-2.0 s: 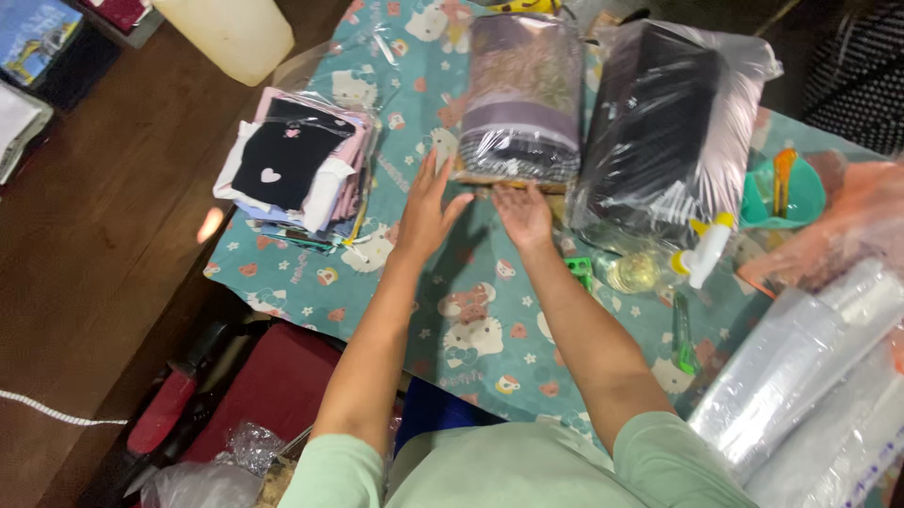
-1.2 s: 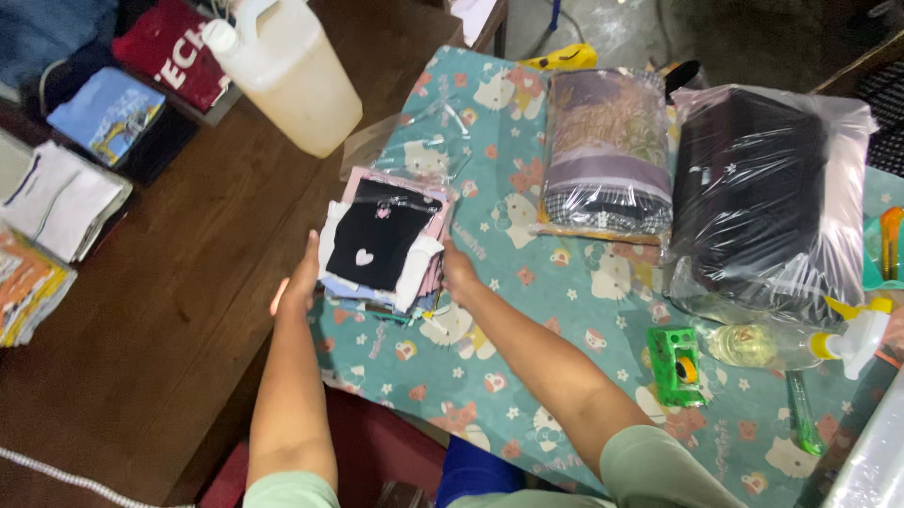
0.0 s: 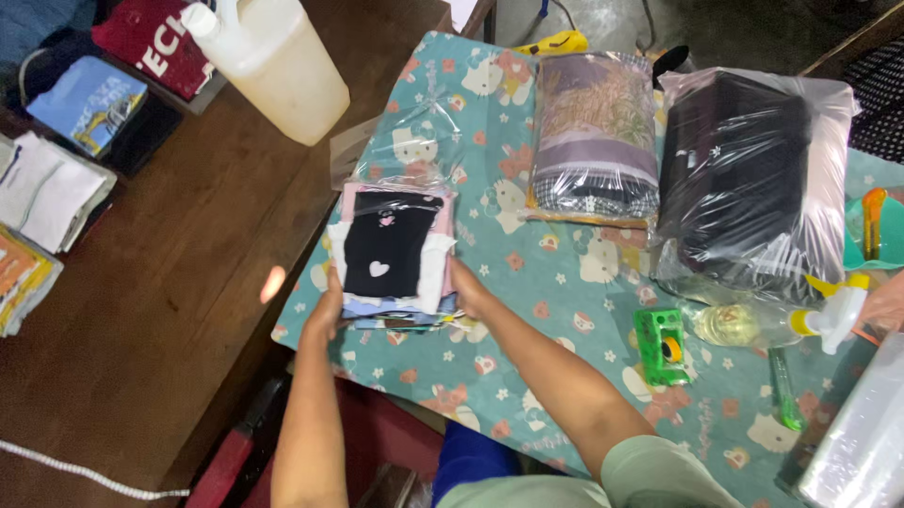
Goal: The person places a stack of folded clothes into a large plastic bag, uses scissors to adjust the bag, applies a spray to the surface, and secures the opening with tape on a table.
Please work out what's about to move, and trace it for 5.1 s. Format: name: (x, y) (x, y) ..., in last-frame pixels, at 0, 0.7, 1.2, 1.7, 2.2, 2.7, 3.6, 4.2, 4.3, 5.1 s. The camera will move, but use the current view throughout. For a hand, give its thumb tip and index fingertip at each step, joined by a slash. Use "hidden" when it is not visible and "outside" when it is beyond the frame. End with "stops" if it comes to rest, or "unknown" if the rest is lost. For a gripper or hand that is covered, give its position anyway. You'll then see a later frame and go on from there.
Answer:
stack of folded clothes with black heart top: (393, 254) (527, 370) (543, 379) stops
clear plastic bag: (398, 152) (460, 267) (497, 289) (490, 256) (509, 264) (587, 336) (534, 376) (522, 360) (524, 360) (532, 379)
green utility knife: (784, 388) (784, 388) (784, 388) (784, 388) (784, 388) (776, 380) (711, 478) outside outside outside
left hand: (330, 264)/(350, 274) (484, 423)/(512, 430) (528, 400)/(500, 363) (479, 267)/(479, 245) (482, 251)/(483, 235) (591, 406)/(616, 374) outside/(493, 486) (524, 505)/(515, 488) outside/(518, 490) outside
right hand: (446, 251)/(425, 260) (590, 350)/(572, 350) (539, 413)/(547, 361) (644, 393)/(650, 365) (747, 408)/(759, 387) (779, 415)/(803, 397) outside/(713, 485) outside outside outside

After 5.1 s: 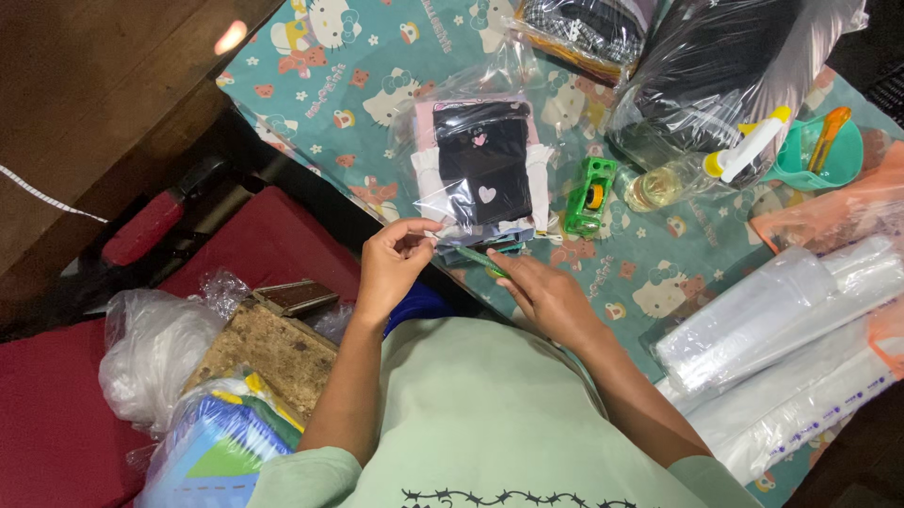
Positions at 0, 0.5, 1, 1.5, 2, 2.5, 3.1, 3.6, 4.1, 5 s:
clear plastic bag: (473, 138) (476, 140) (481, 133) (512, 111) (512, 111) (512, 111) (512, 111) (512, 111) (512, 111) (489, 116)
green utility knife: (487, 264) (474, 260) (578, 235) (748, 243) (804, 153) (766, 254) (674, 299) (716, 293) (735, 251) (612, 194)
teal plastic bowl with orange cutter: (819, 154) (819, 154) (819, 154) (819, 154) (809, 142) (736, 220) (645, 261) (682, 263) stops
left hand: (431, 243)/(438, 228) (430, 242)/(438, 223) (458, 225)/(459, 199) (654, 193)/(659, 182) (706, 212)/(710, 204) (708, 236)/(714, 229) (700, 246)/(728, 238) (741, 262)/(756, 244) (643, 255)/(663, 225) (544, 215)/(559, 184)
right hand: (498, 284)/(489, 249) (490, 284)/(483, 253) (581, 260)/(584, 224) (730, 261)/(746, 245) (788, 165)/(814, 155) (747, 254)/(760, 256) (653, 303)/(666, 307) (677, 294)/(688, 293) (696, 251)/(702, 256) (579, 211)/(588, 216)

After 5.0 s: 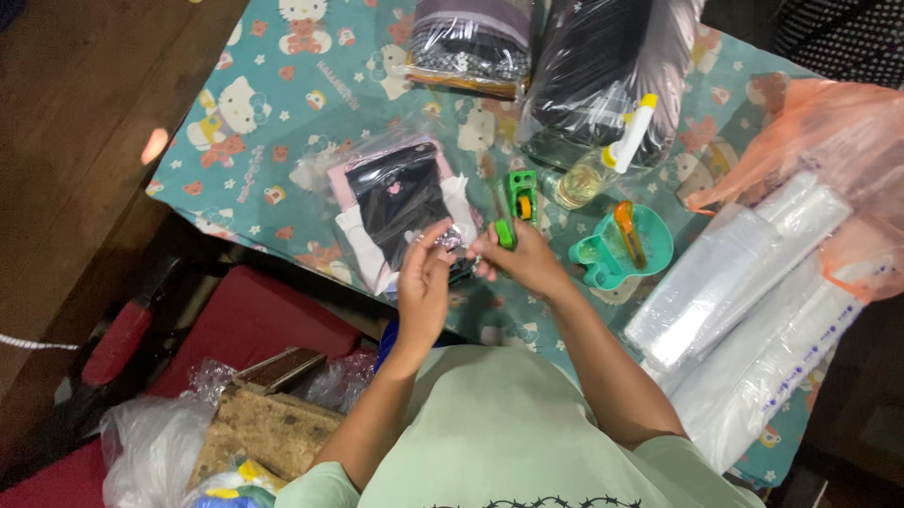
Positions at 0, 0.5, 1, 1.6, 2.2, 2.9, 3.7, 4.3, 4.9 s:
clear plastic bag: (384, 172) (369, 184) (372, 187) (367, 186) (370, 164) (340, 140) stops
green utility knife: (501, 220) (462, 259) (441, 259) (433, 257) (477, 247) (613, 279) (661, 294) (581, 288) (599, 293)
green tape dispenser: (523, 199) (523, 199) (523, 199) (523, 199) (523, 199) (523, 199) (523, 199) (536, 210) (550, 203)
left hand: (442, 257)/(446, 226) (400, 260)/(390, 235) (386, 269)/(389, 251) (386, 271)/(392, 249) (341, 217)/(342, 190) (521, 229)/(522, 205) (642, 247)/(654, 230) (557, 254)/(529, 213) (566, 263)/(554, 215)
right hand: (475, 244)/(487, 245) (465, 281)/(467, 260) (462, 276)/(455, 253) (450, 274)/(445, 248) (480, 268)/(493, 257) (610, 291)/(623, 254) (657, 309)/(671, 288) (583, 312)/(599, 279) (623, 319)/(631, 304)

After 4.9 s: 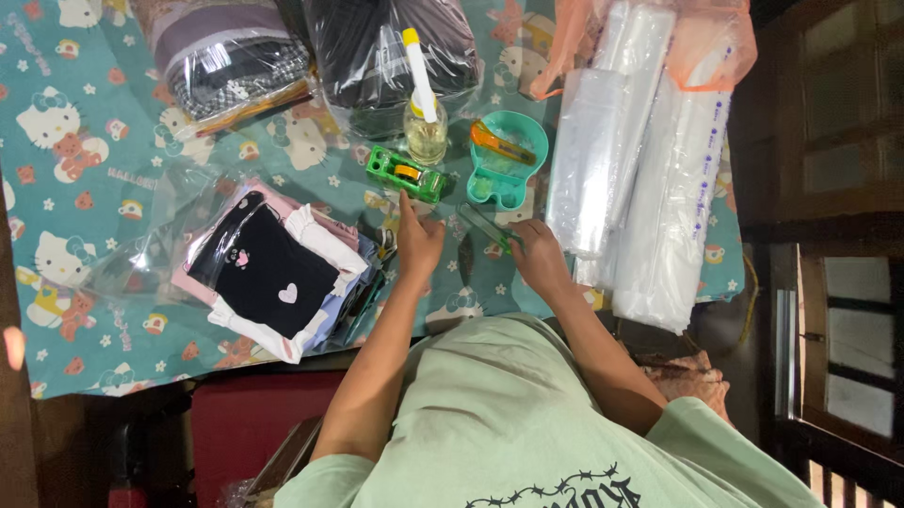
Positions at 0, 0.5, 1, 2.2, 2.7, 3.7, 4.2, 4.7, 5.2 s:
stack of folded clothes with black heart top: (275, 271) (275, 271) (275, 271) (275, 271) (275, 271) (262, 274) (257, 281) (251, 289) (243, 286)
green utility knife: (489, 229) (469, 240) stops
clear spray bottle with white and yellow trigger: (424, 113) (424, 113) (459, 147) (437, 275) (445, 280) (441, 274) (440, 286) (423, 277) (416, 277)
left hand: (441, 223)/(401, 189) (332, 283)/(328, 265) (218, 354)/(204, 331) (295, 308)/(279, 298) (305, 310)/(270, 282) (329, 283)/(322, 261) (255, 284)/(246, 255) (359, 282)/(281, 255) (292, 280)/(228, 250)
right hand: (512, 242)/(511, 226) (405, 133)/(446, 52) (410, 134)/(393, 124) (365, 271)/(360, 275) (369, 277)/(370, 279) (377, 259)/(373, 262) (362, 278)/(362, 280) (355, 250)/(347, 258) (351, 257)/(341, 263)

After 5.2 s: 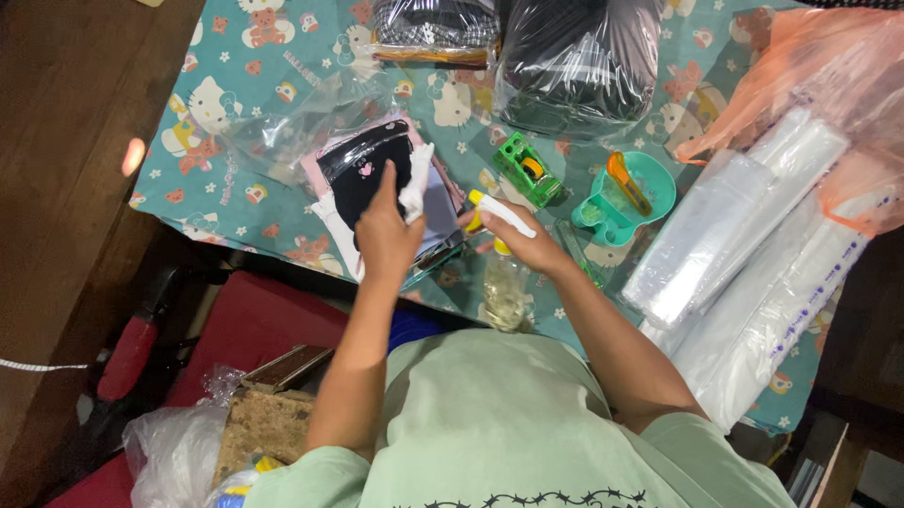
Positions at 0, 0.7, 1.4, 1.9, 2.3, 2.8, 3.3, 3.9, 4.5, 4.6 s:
stack of folded clothes with black heart top: (381, 198) (387, 189) (390, 193) (393, 190) (389, 191) (384, 185) stops
clear spray bottle with white and yellow trigger: (503, 265) (496, 267) (498, 281) (492, 265) (487, 262) (476, 246) (478, 238) (497, 255) stops
left hand: (420, 213)/(387, 161) (455, 234)/(434, 170) (424, 213)/(378, 140) (411, 199)/(352, 128) (406, 203)/(348, 129) (453, 237)/(414, 176) (409, 236)/(439, 232) (378, 189)/(408, 173) (385, 202)/(428, 200) (386, 203)/(430, 203)
right hand: (484, 217)/(466, 219) (476, 208)/(462, 203) (488, 221)/(474, 226) (474, 204)/(461, 199) (471, 198)/(458, 201) (470, 171)/(452, 180) (455, 165)/(439, 176) (472, 196)/(462, 201) (471, 189)/(461, 194) (464, 189)/(456, 193)

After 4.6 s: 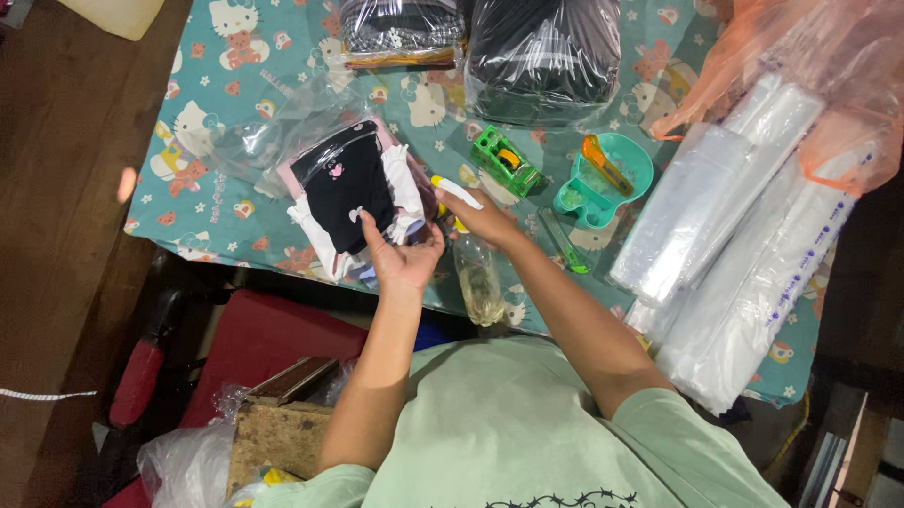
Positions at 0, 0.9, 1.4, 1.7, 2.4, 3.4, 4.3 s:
clear spray bottle with white and yellow trigger: (473, 254) (481, 264) (472, 247) (463, 241) (482, 268) (484, 277) (462, 254)
left hand: (362, 214)/(409, 210) (355, 204)/(389, 197) (367, 206)/(410, 199) (367, 204)/(413, 192) (367, 206)/(412, 205) (353, 195)/(389, 190) (357, 201)/(399, 188)
right hand: (439, 193)/(433, 198) (454, 201)/(445, 205) (435, 188)/(433, 193) (425, 177)/(422, 193) (461, 202)/(453, 202) (445, 216)/(438, 220) (445, 186)/(436, 189)

